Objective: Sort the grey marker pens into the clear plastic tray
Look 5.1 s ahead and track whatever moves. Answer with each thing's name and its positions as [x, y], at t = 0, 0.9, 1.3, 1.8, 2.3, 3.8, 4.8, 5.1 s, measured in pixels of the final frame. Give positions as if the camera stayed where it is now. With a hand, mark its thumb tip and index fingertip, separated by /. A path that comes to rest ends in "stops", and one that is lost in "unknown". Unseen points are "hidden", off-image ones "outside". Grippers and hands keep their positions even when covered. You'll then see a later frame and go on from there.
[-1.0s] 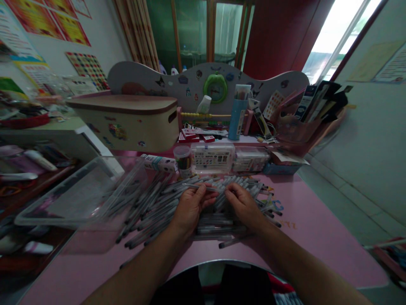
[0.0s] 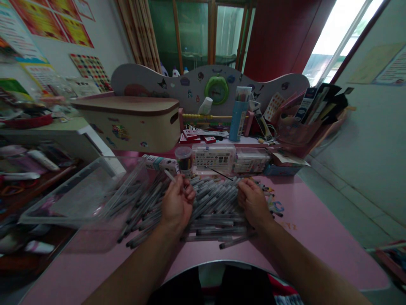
grey marker pen: [174, 180] [215, 217] [212, 217] [127, 166] hidden hidden hidden hidden
grey marker pen: hidden hidden hidden hidden hidden hidden [214, 196] [208, 189]
left hand: [185, 177]/[186, 177] [212, 195]/[220, 193] [212, 196]/[217, 193] [140, 183]/[141, 179] [114, 178]/[112, 176] [215, 196]/[217, 191] [216, 193]/[221, 197] [200, 181]/[205, 185]
right hand: [237, 183]/[241, 190] [217, 205]/[209, 191] [215, 210]/[209, 188] [228, 197]/[224, 181] [229, 194]/[225, 180] [223, 200]/[218, 201] [219, 203]/[213, 204] [224, 194]/[227, 205]

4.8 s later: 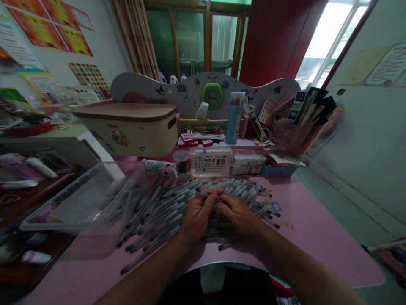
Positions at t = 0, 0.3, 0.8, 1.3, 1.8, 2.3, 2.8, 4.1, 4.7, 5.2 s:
grey marker pen: [212, 197] [206, 191] [205, 190] [198, 211] [215, 196] [213, 195] [213, 195] [213, 195] [211, 192] [195, 191]
left hand: [214, 194]/[218, 199] [198, 183]/[203, 188] [204, 186]/[202, 186] [211, 201]/[214, 200] [212, 203]/[215, 193] [209, 191]/[214, 192] [210, 191]/[213, 192] [210, 192]/[214, 192] [205, 188]/[208, 189] [192, 183]/[197, 186]
right hand: [217, 204]/[211, 206] [222, 196]/[225, 206] [224, 193]/[226, 205] [228, 189]/[227, 200] [224, 190]/[229, 204] [224, 190]/[229, 202] [224, 194]/[225, 195] [223, 194]/[225, 202] [225, 197]/[228, 194] [223, 198]/[228, 203]

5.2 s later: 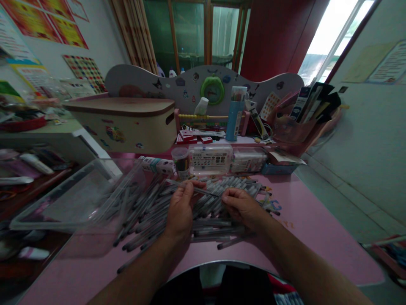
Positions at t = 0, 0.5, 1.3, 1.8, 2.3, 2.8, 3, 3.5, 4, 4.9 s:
grey marker pen: [193, 189] [202, 199] [211, 220] [171, 172] hidden hidden hidden hidden hidden hidden
white plastic marker case with handle: [210, 158] [210, 158] [210, 158] [210, 158] [210, 158] [210, 158] [210, 158] [210, 158] [214, 160] [227, 146]
left hand: [190, 182]/[196, 185] [205, 188]/[208, 193] [209, 198]/[212, 196] [183, 184]/[183, 188] unknown
right hand: [222, 197]/[227, 202] [216, 204]/[215, 209] [212, 212]/[200, 196] [227, 197]/[222, 179] [229, 191]/[223, 183] [236, 168]/[233, 163] [236, 141]/[237, 138] [235, 138]/[234, 136] [229, 158]/[224, 148] [234, 166]/[231, 152]

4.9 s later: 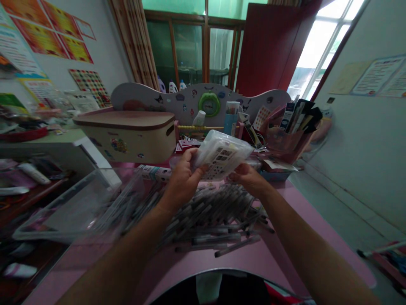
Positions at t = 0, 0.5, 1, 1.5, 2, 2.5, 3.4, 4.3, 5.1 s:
white plastic marker case with handle: [221, 156] [240, 133] [238, 133] stops
left hand: [207, 165]/[204, 154] [217, 178]/[217, 165] [211, 191]/[215, 184] [218, 183]/[221, 176] [226, 163]/[226, 146] [222, 158]/[224, 149] [207, 192]/[212, 190] [195, 201]/[200, 200] [215, 188]/[219, 189]
right hand: [229, 174]/[226, 161] [255, 139]/[258, 128] unknown

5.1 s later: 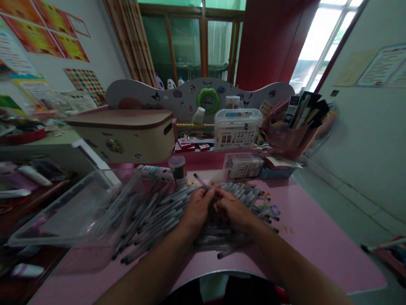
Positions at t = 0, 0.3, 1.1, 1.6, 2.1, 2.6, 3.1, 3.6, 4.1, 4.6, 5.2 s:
grey marker pen: [204, 186] [203, 186] [203, 186] [204, 187] [204, 188] [203, 187] [209, 213] [211, 190] stops
left hand: [216, 188]/[221, 189] [215, 191]/[221, 191] [215, 192]/[219, 194] [216, 192]/[221, 193] [218, 193]/[221, 192] [214, 190]/[217, 190] [219, 202]/[220, 195] [211, 191]/[214, 190] [207, 189]/[211, 190] stops
right hand: [215, 204]/[205, 196] [214, 199]/[203, 192] [215, 199]/[204, 191] [214, 199]/[203, 196] [215, 200]/[205, 192] [212, 203]/[205, 195] [224, 190]/[222, 193] [225, 188]/[227, 194] [223, 190]/[226, 203] [222, 193]/[225, 198] [224, 190]/[226, 205]

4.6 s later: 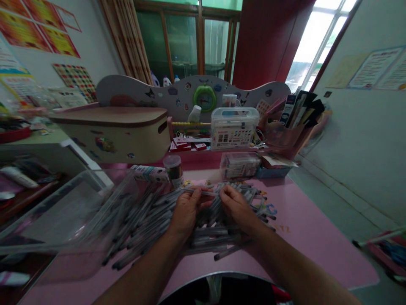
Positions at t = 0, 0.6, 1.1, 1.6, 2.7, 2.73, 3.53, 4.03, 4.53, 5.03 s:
grey marker pen: [208, 191] [207, 193] [206, 192] [200, 191] [204, 199] [203, 199] [204, 209] [146, 176] hidden hidden
left hand: [201, 188]/[205, 190] [202, 188]/[206, 191] [202, 188]/[205, 190] [194, 183]/[196, 189] [205, 186]/[205, 196] [203, 186]/[204, 197] [206, 196]/[211, 193] [160, 190]/[160, 188] unknown
right hand: [219, 193]/[221, 198] [221, 190]/[223, 205] [218, 191]/[221, 202] [219, 199]/[224, 194] [210, 201]/[212, 205] [212, 200]/[214, 202] [217, 201]/[208, 195] [227, 192]/[222, 187] [226, 195]/[220, 193] [220, 204]/[217, 207]

